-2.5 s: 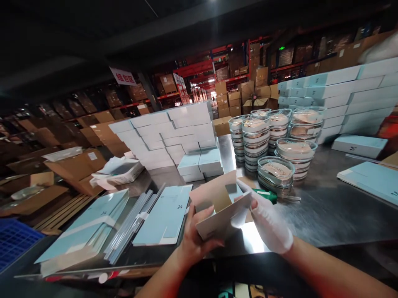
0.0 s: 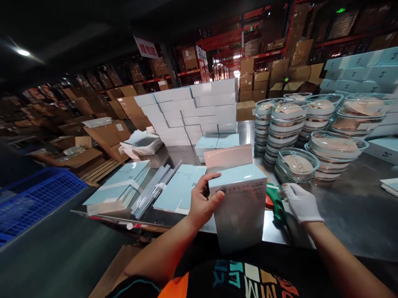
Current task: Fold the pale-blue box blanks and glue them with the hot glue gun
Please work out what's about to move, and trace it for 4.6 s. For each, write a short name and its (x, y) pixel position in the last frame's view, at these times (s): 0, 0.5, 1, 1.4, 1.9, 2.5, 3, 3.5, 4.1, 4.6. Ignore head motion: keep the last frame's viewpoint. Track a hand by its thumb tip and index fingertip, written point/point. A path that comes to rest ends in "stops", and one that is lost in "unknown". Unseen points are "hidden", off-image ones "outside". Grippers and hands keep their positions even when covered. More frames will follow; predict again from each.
pale-blue cardboard box: (238, 199) (245, 205) (245, 200) (247, 195) (201, 171) (240, 169) (283, 158) (250, 183) (247, 193) (235, 194)
green hot glue gun: (278, 195) (279, 206) (279, 206) (279, 206) (279, 206) (279, 206) (279, 206) (279, 206) (279, 206) hidden
round glass dish with lid: (297, 163) (297, 163) (297, 163) (297, 163) (325, 182) (331, 170) (324, 159) (338, 177) (246, 181) hidden
left hand: (225, 192)/(220, 177) (233, 201)/(222, 184) (235, 208)/(238, 199) (224, 192)/(214, 163) (204, 197)/(191, 185) (237, 198)/(241, 195) (278, 185)/(286, 182) (245, 209)/(233, 186) (234, 222)/(226, 200) (223, 198)/(221, 188)

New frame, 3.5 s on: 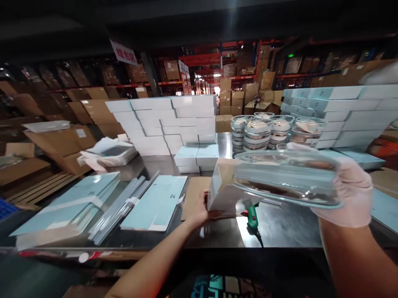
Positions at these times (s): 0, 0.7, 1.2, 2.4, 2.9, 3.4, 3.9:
pale-blue cardboard box: (226, 189) (223, 199) (212, 201) (215, 203) (214, 203) (217, 203) (211, 206)
green hot glue gun: (251, 214) (251, 214) hidden (240, 205) (250, 191) (249, 224) (249, 224)
round glass dish with lid: (286, 178) (224, 187) hidden hidden hidden hidden hidden
left hand: (222, 215)/(211, 193) (212, 230)/(205, 208) (200, 205)/(199, 195) (218, 209)/(209, 195) (207, 202)/(202, 191) (207, 203)/(205, 192) (207, 208)/(205, 199)
right hand: (319, 167)/(311, 165) (246, 192)/(246, 167) (229, 193)/(229, 183) (234, 213)/(238, 217) (247, 191)/(245, 199) (232, 186)/(229, 179) (225, 205)/(224, 197)

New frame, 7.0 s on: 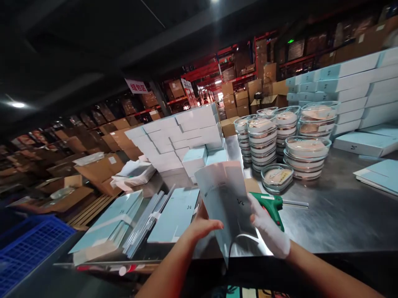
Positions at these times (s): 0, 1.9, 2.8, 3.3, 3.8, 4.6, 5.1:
pale-blue cardboard box: (225, 207) (234, 206) (221, 212) (220, 195) (225, 211) (229, 227) (227, 228)
green hot glue gun: (270, 204) (270, 204) (264, 209) (261, 211) (268, 207) (279, 200) (279, 200)
left hand: (222, 224)/(220, 195) (226, 222)/(211, 191) (195, 205)/(196, 194) (220, 211)/(211, 196) (212, 206)/(206, 194) (219, 215)/(213, 204) (223, 227)/(221, 198)

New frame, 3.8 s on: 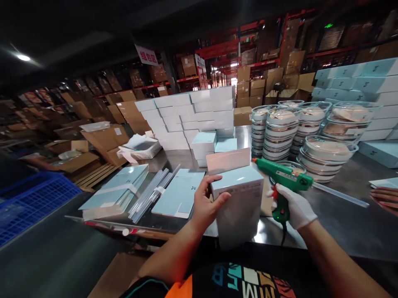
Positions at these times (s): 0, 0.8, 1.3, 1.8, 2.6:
pale-blue cardboard box: (236, 199) (247, 215) (243, 214) (233, 178) (226, 194)
green hot glue gun: (287, 204) (302, 198) stops
round glass dish with lid: (291, 167) (291, 167) (291, 167) (295, 167) (291, 180)
left hand: (229, 193)/(220, 180) (232, 202)/(227, 191) (236, 214)/(236, 186) (220, 199)/(208, 179) (227, 212)/(217, 191)

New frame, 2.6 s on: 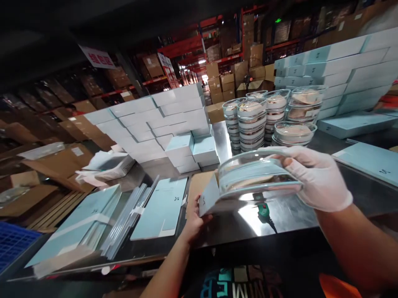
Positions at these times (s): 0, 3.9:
pale-blue cardboard box: (210, 195) (221, 203)
green hot glue gun: (262, 207) (255, 185)
left hand: (212, 214)/(200, 194) (204, 195)/(202, 188)
right hand: (278, 156)/(270, 155) (255, 175)/(259, 183)

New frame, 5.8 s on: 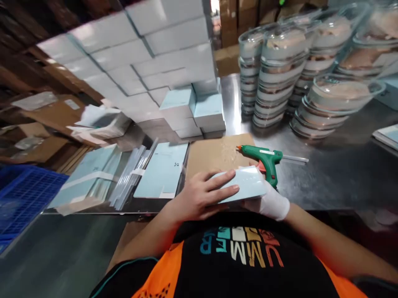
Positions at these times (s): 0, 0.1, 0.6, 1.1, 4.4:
pale-blue cardboard box: (238, 185) (239, 186) (217, 95) (207, 102) (207, 102)
pale-blue box blank: (162, 170) (162, 170) (162, 170) (162, 170) (248, 216)
left hand: (227, 207)/(240, 187) (227, 207)/(232, 178) (215, 189)/(213, 171) (213, 187)/(213, 179) unknown

